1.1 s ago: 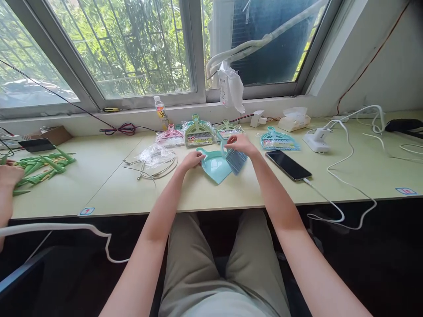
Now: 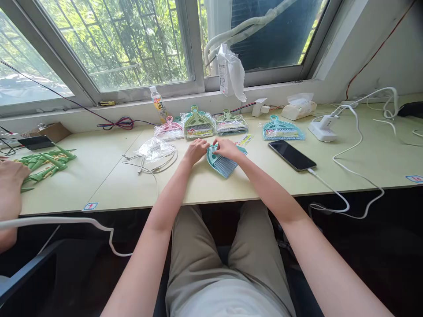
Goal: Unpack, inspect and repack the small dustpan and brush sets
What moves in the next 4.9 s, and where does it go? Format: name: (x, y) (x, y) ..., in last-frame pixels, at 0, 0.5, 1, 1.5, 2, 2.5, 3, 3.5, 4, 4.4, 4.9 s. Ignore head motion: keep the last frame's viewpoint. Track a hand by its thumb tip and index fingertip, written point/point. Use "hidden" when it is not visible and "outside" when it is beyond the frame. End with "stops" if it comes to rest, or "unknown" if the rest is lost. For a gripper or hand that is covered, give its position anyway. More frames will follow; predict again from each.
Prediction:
teal dustpan: (224, 159) (224, 157) (225, 158) (220, 148) (205, 137) (204, 136) (204, 135) (206, 133) (208, 134) stops
teal hand brush: (221, 160) (223, 158) (224, 160) (218, 150) (207, 139) stops
colorful paper label: (245, 139) (245, 139) (245, 139) (245, 139) (241, 140) (218, 137) (212, 141) stops
clear plastic bag: (155, 149) (155, 149) (155, 149) (155, 149) (155, 149) (155, 149) (155, 149) (155, 149) (155, 149) (155, 149) (162, 134)
left hand: (204, 150)/(209, 148) (205, 151)/(206, 150) (206, 150)/(210, 147) (216, 147)/(213, 137) (205, 143)/(198, 134) stops
right hand: (214, 153)/(213, 146) (216, 152)/(213, 146) (216, 153)/(214, 145) (221, 138)/(217, 133) (241, 141)/(242, 142) (216, 131)/(219, 123) (213, 138)/(214, 129) (214, 138)/(212, 138) (216, 139)/(216, 137) stops

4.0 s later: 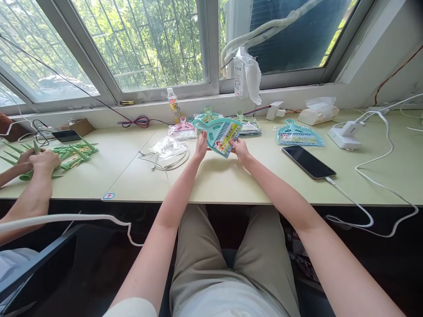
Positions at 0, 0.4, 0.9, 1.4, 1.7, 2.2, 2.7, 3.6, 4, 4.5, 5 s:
teal dustpan: (220, 135) (220, 136) (219, 137) (221, 136) (224, 138) (225, 132) (226, 130) (227, 131) (228, 128) (231, 126) (231, 126)
teal hand brush: (221, 137) (222, 137) (220, 138) (222, 137) (225, 139) (226, 133) (227, 131) (228, 132) (229, 130) (232, 128) (232, 127)
colorful paper label: (227, 138) (227, 139) (226, 140) (227, 139) (229, 141) (231, 136) (232, 133) (232, 135) (234, 136) (235, 134) (236, 139)
clear plastic bag: (169, 147) (169, 147) (177, 132) (180, 125) (183, 126) (200, 115) (206, 117) (219, 122) (226, 120) (231, 120) (232, 121)
right hand: (229, 140)/(228, 138) (229, 142)/(229, 139) (228, 142)/(228, 140) (231, 142)/(230, 139) (232, 143)/(231, 141) (233, 138)/(233, 136) (232, 135)/(234, 134) (232, 138)/(233, 138) (234, 135)/(236, 135) (236, 132)/(241, 132) (245, 128)/(245, 131)

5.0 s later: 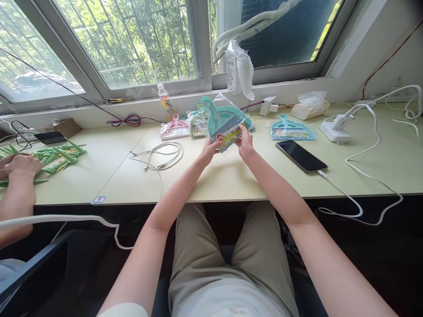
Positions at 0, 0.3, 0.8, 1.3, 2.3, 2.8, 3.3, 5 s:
teal dustpan: (225, 122) (228, 122) (222, 121) (221, 121) (215, 131) (215, 124) (215, 129) (218, 126)
teal hand brush: (225, 124) (229, 124) (223, 123) (222, 123) (215, 131) (215, 126) (215, 130) (218, 128)
colorful paper label: (229, 137) (231, 135) (226, 130) (225, 132) (218, 139) stops
clear plastic bag: (224, 118) (228, 119) (223, 118) (222, 120) (215, 130) (214, 124) (214, 128) (218, 128)
left hand: (224, 142)/(221, 134) (224, 143)/(221, 133) (224, 142)/(228, 137) (219, 136)/(218, 132) (207, 142)/(209, 143) (207, 139)/(212, 141) (212, 141)/(212, 134) (205, 135)/(196, 123)
right hand: (238, 125)/(238, 128) (241, 122)/(242, 124) (232, 124)/(237, 121) (230, 127)/(235, 125) (231, 129)/(235, 128) (232, 125)/(234, 128) (234, 126)/(232, 129) (228, 138)/(234, 134)

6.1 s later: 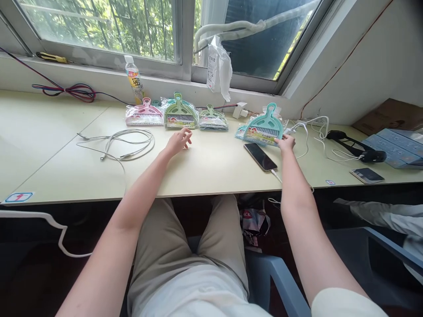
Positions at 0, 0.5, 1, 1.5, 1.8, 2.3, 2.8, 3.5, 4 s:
left hand: (192, 135)/(192, 136) (192, 139)/(193, 141) (191, 139)/(193, 138) (189, 140)/(192, 141) (190, 141)/(192, 143) (190, 142)/(192, 144) (189, 144)/(192, 145) stops

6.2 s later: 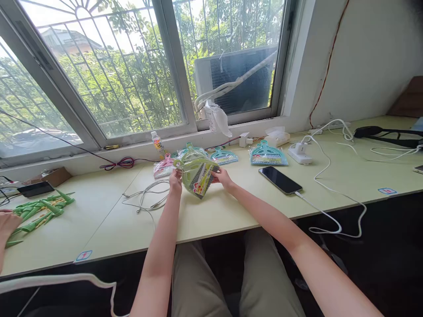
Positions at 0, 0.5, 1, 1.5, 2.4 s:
green dustpan and brush set: (198, 174) (205, 184) (214, 166) (206, 176) (209, 184)
clear plastic bag: (194, 170) (201, 183) (161, 186) (151, 196) (151, 196)
colorful paper label: (203, 180) (212, 186) (219, 170) (213, 180) (243, 163)
left hand: (175, 165)/(179, 168) (189, 169)/(188, 170) (148, 178)/(134, 172) (197, 168)/(201, 173) (197, 173)/(196, 176)
right hand: (208, 171)/(210, 170) (212, 176)/(212, 173) (225, 163)/(226, 159) (217, 171)/(220, 166) (244, 156)/(247, 152)

